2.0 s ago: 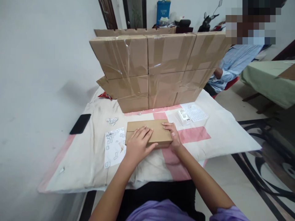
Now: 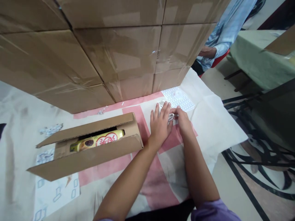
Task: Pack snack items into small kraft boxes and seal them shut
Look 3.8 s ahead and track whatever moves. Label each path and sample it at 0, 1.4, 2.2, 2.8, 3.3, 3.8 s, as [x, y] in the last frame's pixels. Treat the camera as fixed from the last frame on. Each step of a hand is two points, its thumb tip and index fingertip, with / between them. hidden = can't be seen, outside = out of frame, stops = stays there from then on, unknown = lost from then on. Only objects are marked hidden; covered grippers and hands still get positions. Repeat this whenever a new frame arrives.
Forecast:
left hand: [172, 119]/[170, 104] [172, 119]/[163, 103] stops
right hand: [177, 105]/[169, 112] [171, 113]/[182, 123] [172, 118]/[181, 125] [172, 120]/[181, 126] stops

